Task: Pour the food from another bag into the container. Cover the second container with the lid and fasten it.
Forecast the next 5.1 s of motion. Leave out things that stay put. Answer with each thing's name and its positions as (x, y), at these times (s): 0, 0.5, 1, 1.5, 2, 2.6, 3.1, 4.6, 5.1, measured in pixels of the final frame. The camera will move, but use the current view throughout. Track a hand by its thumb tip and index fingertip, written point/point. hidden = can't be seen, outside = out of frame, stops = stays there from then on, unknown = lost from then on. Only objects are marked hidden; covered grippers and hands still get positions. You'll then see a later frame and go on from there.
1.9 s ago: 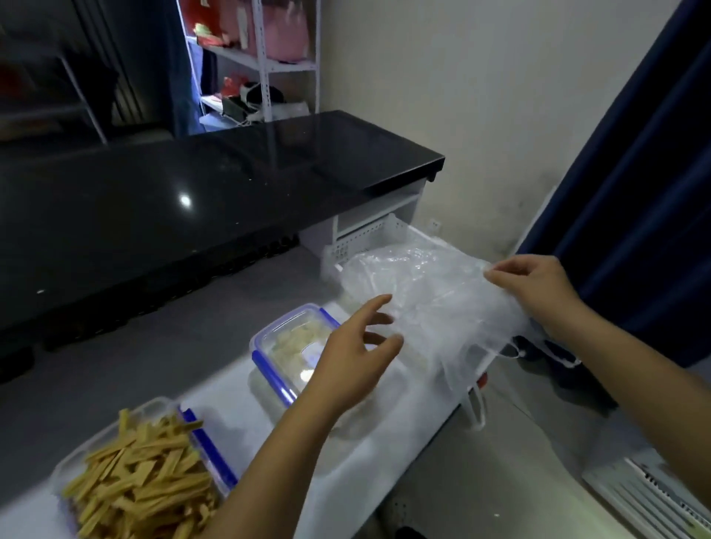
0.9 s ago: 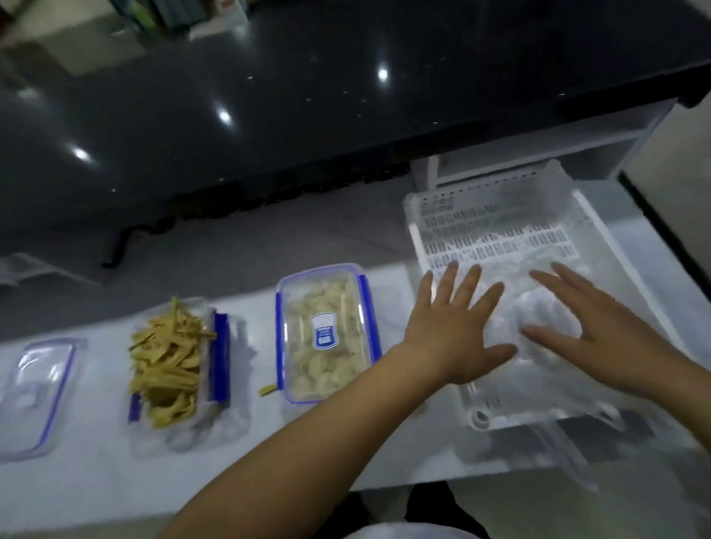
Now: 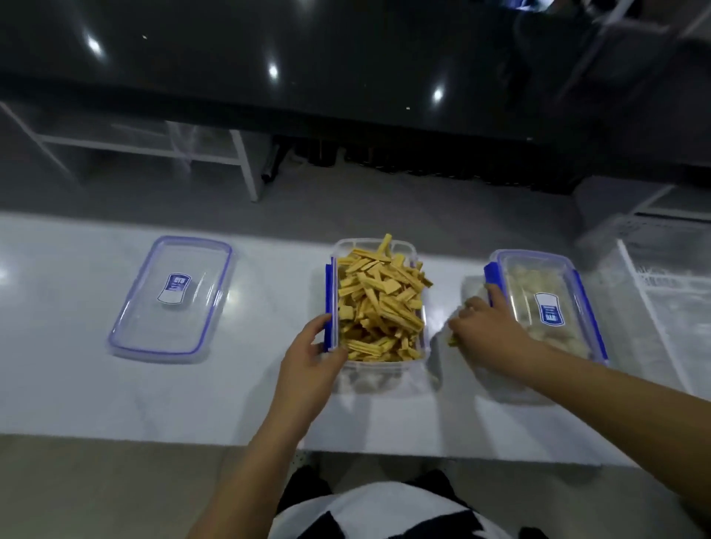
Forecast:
plastic container of yellow food sticks: (378, 306) (372, 306) (372, 306) (374, 305) (367, 298) (367, 298) (367, 298) (355, 305) (353, 300)
clear lid with blue rim: (173, 296) (173, 296) (173, 296) (173, 296) (180, 294) (212, 316) (381, 259) (358, 300) (351, 294)
single yellow food stick: (454, 340) (487, 381) (528, 431) (478, 416) hidden hidden hidden hidden hidden
left hand: (345, 343)/(332, 312) (252, 330)/(256, 299) (326, 361)/(320, 319) (337, 337)/(324, 303) (186, 321)/(139, 281) (166, 356)/(155, 323) (346, 331)/(364, 280) (315, 307)/(320, 285) (310, 309)/(316, 288)
right hand: (459, 337)/(460, 331) (449, 352)/(449, 341) (467, 437)/(485, 410) (484, 431)/(483, 424) (255, 354)/(270, 303) (228, 298)/(260, 276) (348, 280)/(414, 203) (321, 335)/(383, 267) (310, 326)/(368, 262)

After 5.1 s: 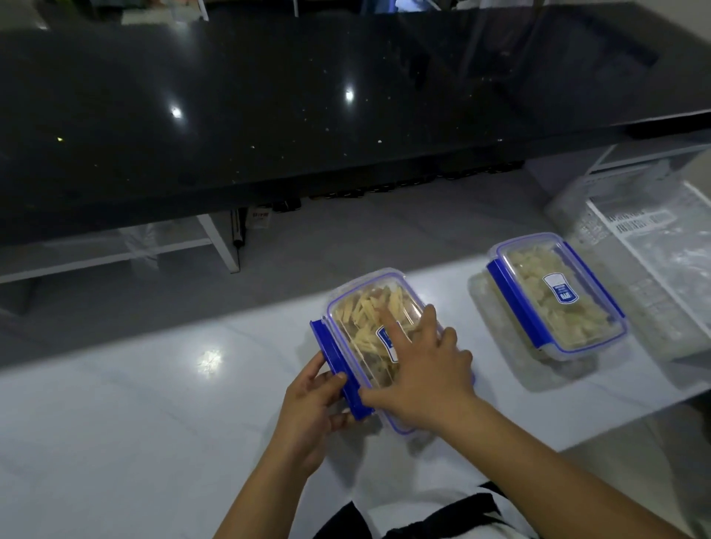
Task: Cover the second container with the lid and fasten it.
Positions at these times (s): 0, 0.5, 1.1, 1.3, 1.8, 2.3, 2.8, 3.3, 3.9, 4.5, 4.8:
plastic container of yellow food sticks: (378, 342) (395, 346) (410, 345) (412, 343) (382, 352) (385, 377) (388, 363) (404, 363) (403, 364) (398, 362) (396, 369)
clear lid with blue rim: (389, 347) (526, 288) (559, 288) (559, 288) (559, 288) (559, 288) (559, 288) (547, 283) (519, 320) (408, 362) (402, 367)
left hand: (345, 372)/(342, 347) (350, 364)/(352, 340) (361, 343)/(346, 315) (374, 329)/(372, 323) (340, 326)/(354, 336) (335, 348)/(349, 357) (347, 353)/(350, 326) (359, 371)/(360, 343) (359, 398)/(336, 362) (362, 396)/(348, 368) (359, 381)/(345, 347)
right hand: (357, 393)/(388, 304) (483, 321)/(530, 249) (474, 314)/(479, 294) (460, 289)/(441, 312) (428, 309)/(417, 330) (421, 321)/(414, 353) (428, 324)/(413, 334) (515, 326)/(553, 267) (488, 371)/(529, 294) (375, 403)/(420, 324) (389, 403)/(407, 329)

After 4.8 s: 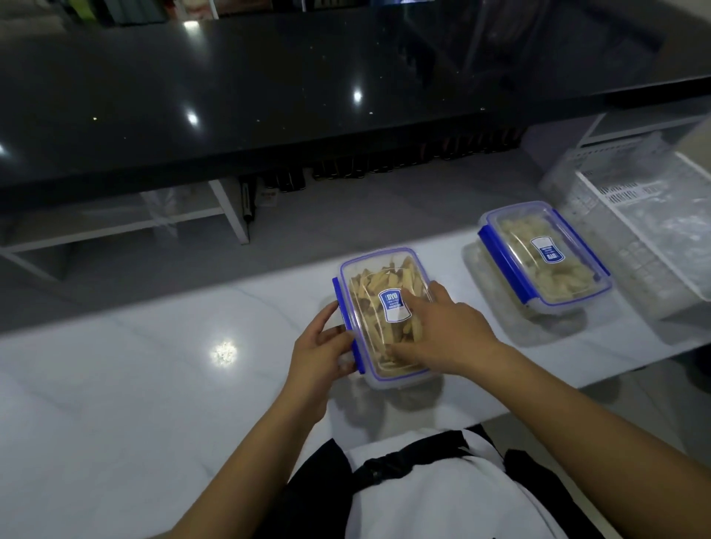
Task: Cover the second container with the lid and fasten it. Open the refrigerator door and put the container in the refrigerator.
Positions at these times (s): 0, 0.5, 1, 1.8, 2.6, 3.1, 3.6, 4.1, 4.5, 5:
plastic container of yellow food sticks: (389, 319) (384, 326) (389, 327) (390, 327) (388, 317) (414, 317) outside outside outside outside
clear lid with blue rim: (392, 311) (384, 317) (388, 318) (388, 317) (387, 308) (422, 314) outside outside outside outside
left hand: (354, 328)/(342, 300) (358, 332)/(335, 297) (358, 333)/(335, 299) (360, 333)/(334, 298) (368, 352)/(341, 313) (389, 352)/(370, 307) outside/(694, 447) outside outside outside
right hand: (381, 345)/(400, 285) (401, 361)/(391, 300) (415, 313)/(428, 280) (420, 310)/(423, 293) (432, 331)/(434, 305) (454, 346)/(454, 318) outside outside outside outside

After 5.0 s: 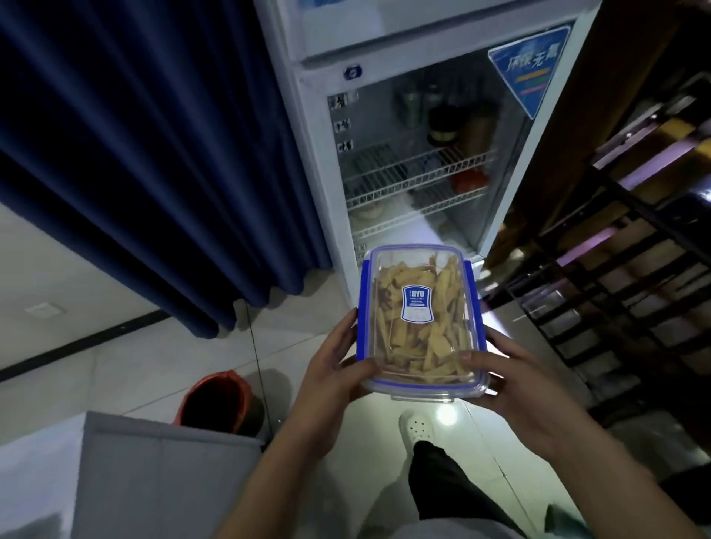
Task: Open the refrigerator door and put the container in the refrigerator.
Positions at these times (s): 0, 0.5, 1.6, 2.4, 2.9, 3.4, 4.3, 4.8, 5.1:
plastic container of yellow food sticks: (420, 321) (426, 223) (442, 248) outside outside outside outside (494, 253) (440, 204)
clear lid with blue rim: (417, 308) (424, 211) (446, 235) outside outside outside outside (496, 240) (440, 193)
glass refrigerator door: (428, 161) (428, 161) (449, 174) (540, 223) (598, 200) (635, 188) (583, 137) stops
left hand: (380, 366)/(361, 311) (344, 187)/(327, 172) (354, 194)/(340, 175) (610, 306)/(612, 276) outside outside (643, 380)/(659, 323) (475, 303)/(463, 237) (430, 241)/(416, 190)
right hand: (463, 370)/(454, 329) (459, 238)/(451, 225) (452, 283)/(466, 269) outside outside outside outside (526, 282)/(548, 250) (469, 218)/(482, 195)

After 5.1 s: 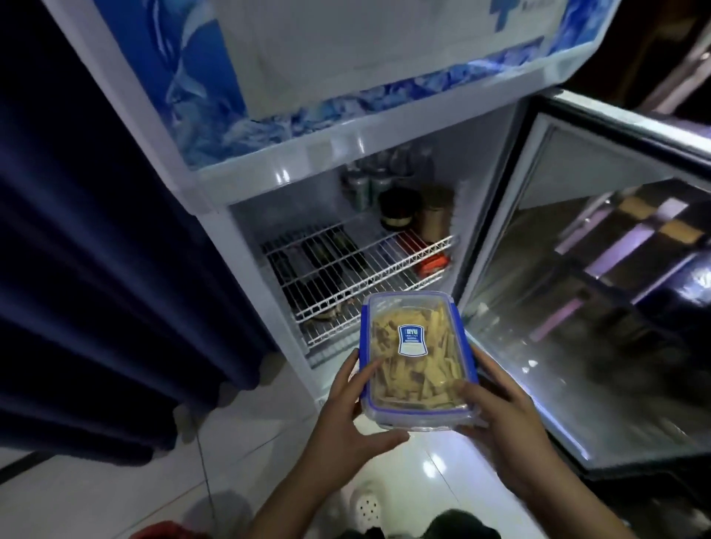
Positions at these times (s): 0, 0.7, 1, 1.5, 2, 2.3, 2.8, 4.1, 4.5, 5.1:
plastic container of yellow food sticks: (414, 359) (394, 268) (385, 252) (367, 239) (370, 237) stops
clear lid with blue rim: (412, 345) (391, 258) (382, 242) (365, 230) stops
left hand: (410, 432)/(383, 357) (412, 298)/(391, 271) (393, 277)/(382, 260) (389, 283)/(370, 254) (404, 286)/(377, 253) (404, 291)/(375, 254) (379, 507)/(303, 511) unknown
right hand: (455, 387)/(464, 344) (427, 265)/(423, 248) (416, 270)/(407, 243) (407, 269)/(395, 245) (409, 278)/(398, 242) (412, 278)/(399, 243) (375, 484)/(332, 426) unknown

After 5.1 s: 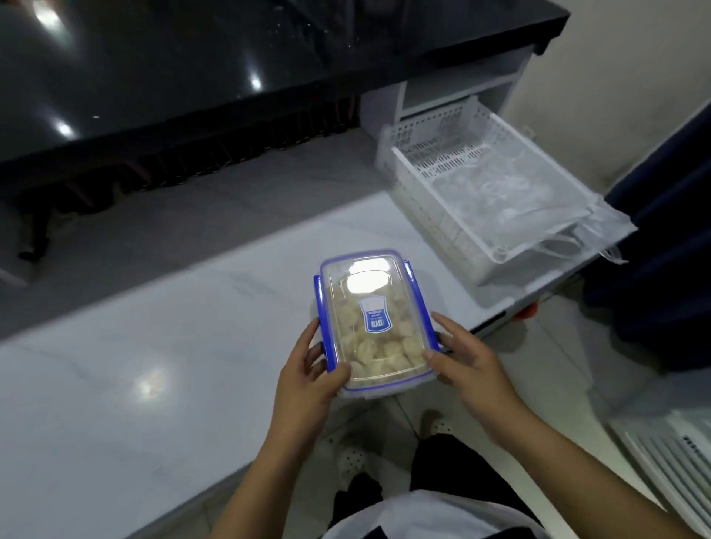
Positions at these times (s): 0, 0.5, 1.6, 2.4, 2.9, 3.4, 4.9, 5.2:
lidded container of pale food balls: (374, 322) (478, 343) outside outside outside outside outside outside
left hand: (352, 361)/(323, 318) (452, 403)/(411, 330) outside outside outside outside outside outside
right hand: (424, 354)/(427, 314) (540, 408)/(550, 350) outside outside outside outside outside outside

